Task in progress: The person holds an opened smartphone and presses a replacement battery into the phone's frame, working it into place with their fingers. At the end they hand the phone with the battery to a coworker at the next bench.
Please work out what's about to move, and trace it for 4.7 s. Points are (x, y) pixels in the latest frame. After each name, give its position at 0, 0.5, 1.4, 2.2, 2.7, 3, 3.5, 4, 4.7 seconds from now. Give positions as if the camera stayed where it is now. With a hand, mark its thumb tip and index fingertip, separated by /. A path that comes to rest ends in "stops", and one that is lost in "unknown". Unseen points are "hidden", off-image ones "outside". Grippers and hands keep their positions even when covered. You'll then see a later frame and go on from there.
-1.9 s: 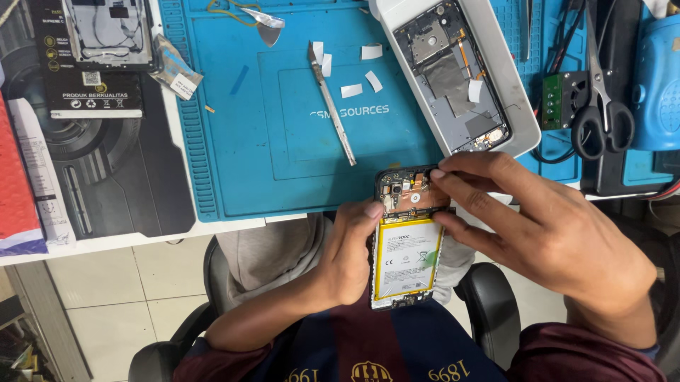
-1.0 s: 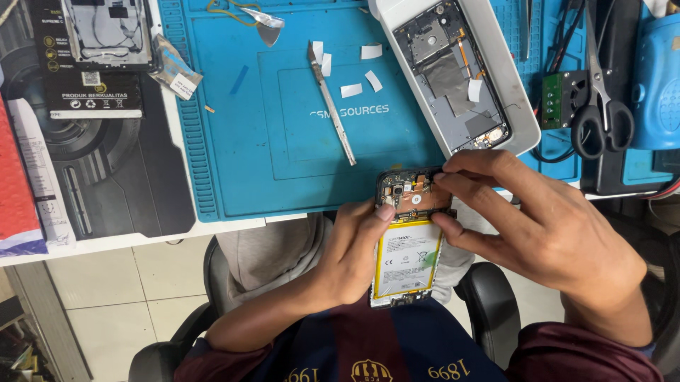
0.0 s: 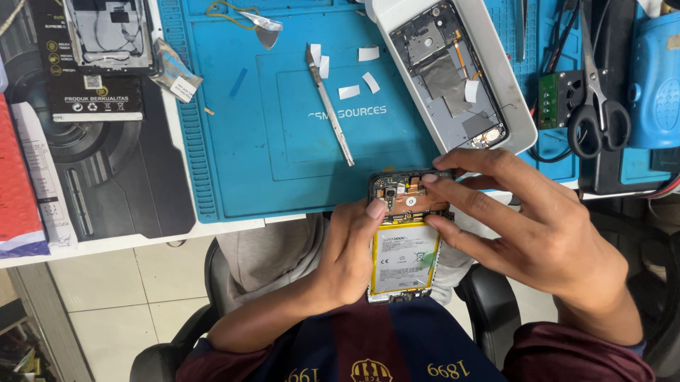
left hand: (375, 217)/(391, 195) (382, 209)/(404, 203) (387, 200)/(413, 211) (382, 197)/(409, 207) (379, 197)/(403, 209) (376, 197)/(391, 220) (374, 197)/(410, 204) (377, 196)/(411, 204) (375, 205)/(408, 207)
right hand: (434, 221)/(434, 178) (442, 232)/(447, 186) (442, 237)/(441, 193) (441, 233)/(434, 186) (432, 221)/(437, 188) (429, 223)/(446, 198) (433, 211)/(434, 186) (434, 215)/(424, 192) (432, 226)/(418, 197)

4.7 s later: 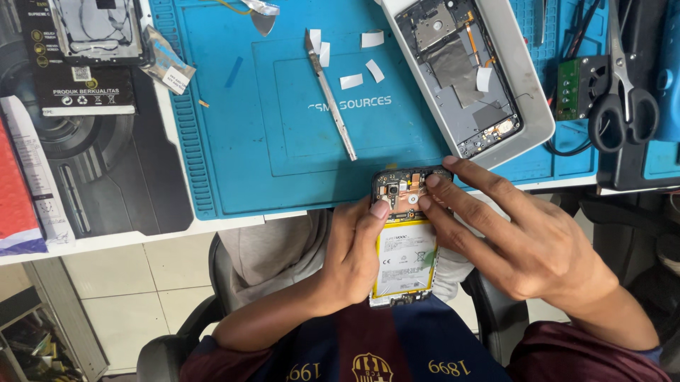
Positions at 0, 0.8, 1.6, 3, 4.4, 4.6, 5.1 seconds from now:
left hand: (379, 200)/(414, 202) (374, 211)/(413, 210) (400, 231)/(417, 207) (401, 228)/(417, 207) (420, 236)/(433, 211) (423, 229)/(436, 206) (424, 233)/(438, 204)
right hand: (438, 222)/(425, 193) (442, 228)/(421, 196) (447, 234)/(424, 198) (427, 227)/(429, 193) (457, 237)/(459, 194) (455, 239)/(457, 193) (453, 236)/(447, 189)

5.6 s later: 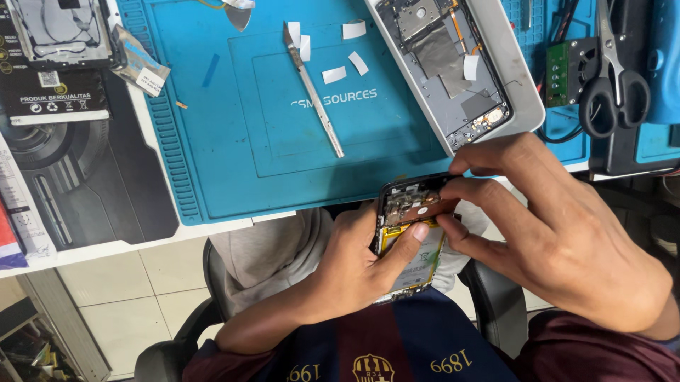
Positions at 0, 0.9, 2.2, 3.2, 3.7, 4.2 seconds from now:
left hand: (423, 231)/(425, 200) (420, 226)/(425, 199) (421, 233)/(427, 205) (415, 234)/(422, 204) (407, 232)/(419, 200) (408, 237)/(422, 211)
right hand: (451, 231)/(455, 188) (449, 222)/(450, 178) (455, 240)/(442, 196) (452, 236)/(424, 192) (457, 238)/(410, 191) (446, 228)/(421, 200)

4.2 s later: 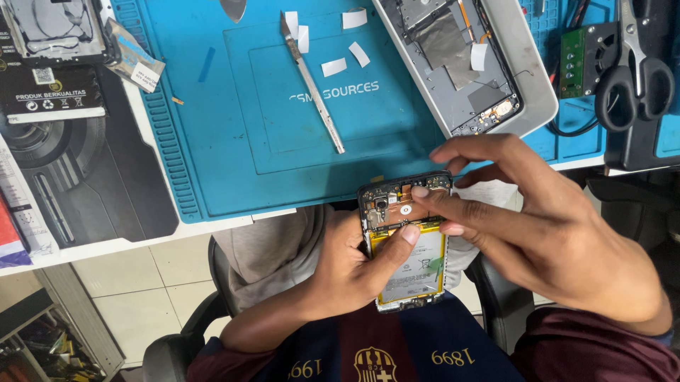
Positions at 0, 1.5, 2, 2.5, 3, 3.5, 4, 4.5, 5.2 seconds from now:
opened smartphone with yellow-edged battery: (407, 241) (422, 249) (408, 246) (404, 242) (408, 245) (406, 247) (414, 249) (409, 251) (405, 245)
left hand: (413, 234)/(427, 208) (424, 237)/(410, 253) (404, 219)/(427, 215) (397, 215)/(423, 208) (408, 229)/(425, 219) (404, 246)/(420, 219) (405, 248)/(402, 189) (402, 244)/(401, 194) (392, 234)/(397, 194)
right hand: (451, 226)/(425, 197) (421, 219)/(414, 198) (432, 209)/(407, 169) (420, 237)/(442, 159) (426, 239)/(443, 166) (426, 236)/(442, 180) (433, 239)/(457, 180) (426, 244)/(451, 186) (414, 236)/(417, 187)

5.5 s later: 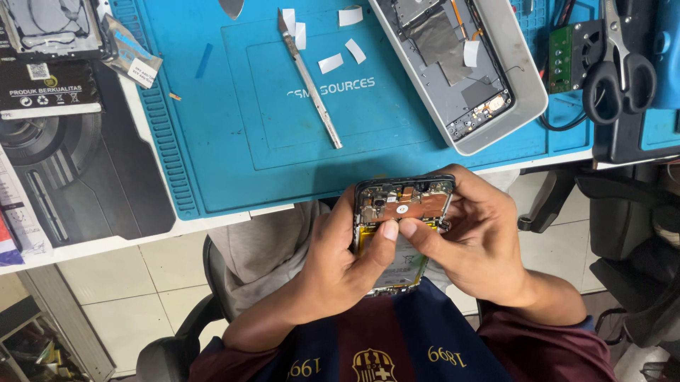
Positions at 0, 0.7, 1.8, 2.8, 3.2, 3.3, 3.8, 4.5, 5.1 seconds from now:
opened smartphone with yellow-edged battery: (399, 236) (398, 235) (416, 242) (411, 246) (408, 246) (410, 244) (412, 245) (401, 229) (391, 218)
left hand: (394, 226)/(392, 191) (388, 216)/(392, 194) (401, 249)/(401, 222) (386, 224)/(393, 225) (386, 213)/(397, 205) (387, 213)/(400, 200) (390, 206)/(403, 204) (354, 180)/(381, 197) (356, 195)/(364, 165)
right hand: (407, 228)/(410, 198) (417, 220)/(405, 182) (417, 231)/(424, 218) (414, 208)/(418, 190) (410, 199)/(421, 153) (409, 200)/(421, 152) (417, 196)/(417, 136) (458, 205)/(441, 163) (438, 210)/(432, 178)

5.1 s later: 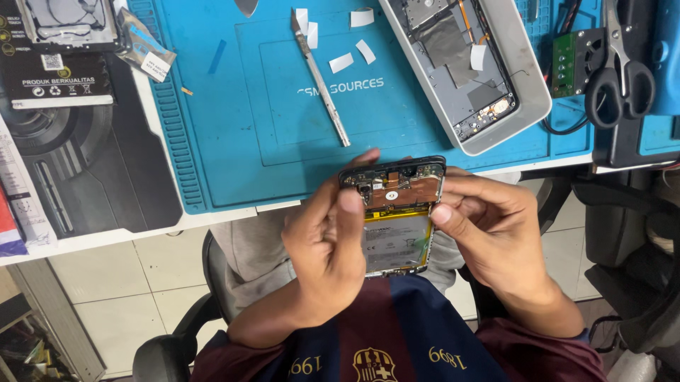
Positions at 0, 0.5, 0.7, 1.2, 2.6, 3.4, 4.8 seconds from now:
opened smartphone with yellow-edged battery: (394, 218) (398, 214) (397, 212) (397, 220) (403, 228) (413, 227) (413, 225)
left hand: (361, 193)/(369, 164) (389, 207)/(382, 157) (389, 207)/(371, 148) (391, 195)/(383, 199) (380, 201)/(376, 186) (375, 207)/(385, 184) (374, 184)/(371, 180)
right hand: (439, 212)/(434, 180) (437, 207)/(432, 169) (420, 211)/(428, 167) (411, 208)/(425, 179) (411, 213)/(418, 186) (416, 209)/(421, 185) (418, 209)/(416, 156)

